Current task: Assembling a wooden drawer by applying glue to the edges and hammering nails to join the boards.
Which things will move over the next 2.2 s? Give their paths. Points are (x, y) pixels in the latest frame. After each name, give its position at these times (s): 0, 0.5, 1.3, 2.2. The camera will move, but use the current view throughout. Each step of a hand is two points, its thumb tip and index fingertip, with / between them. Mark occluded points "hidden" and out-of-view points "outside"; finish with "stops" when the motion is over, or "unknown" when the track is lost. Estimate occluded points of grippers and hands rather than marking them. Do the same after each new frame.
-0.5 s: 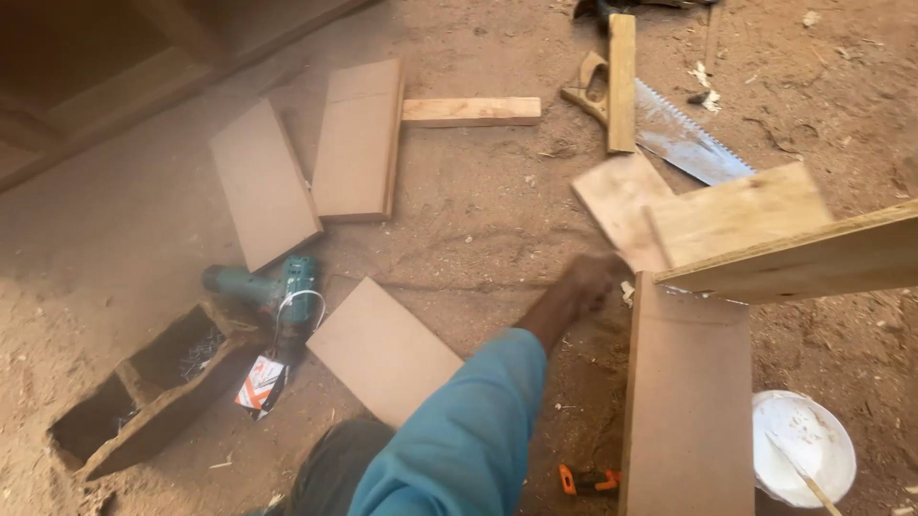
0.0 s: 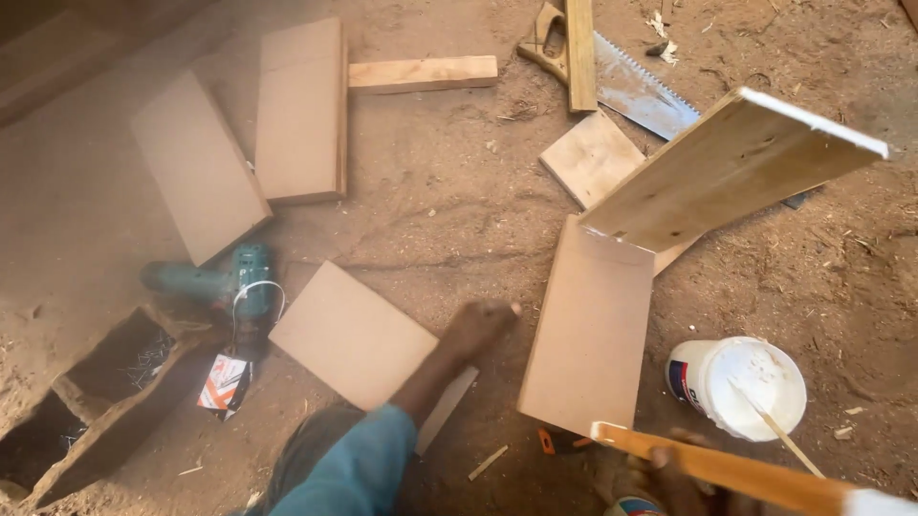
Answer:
L-shaped drawer assembly of two joined boards: (624, 251) (676, 318) (542, 454) (542, 454)
wooden side board with glued ends: hidden (573, 470) (479, 293) (466, 292)
yellowish plywood board: (714, 177) (738, 185) stops
left hand: (513, 332)/(509, 336) (517, 309)/(531, 306) (465, 330)/(447, 313) (447, 332)/(441, 328)

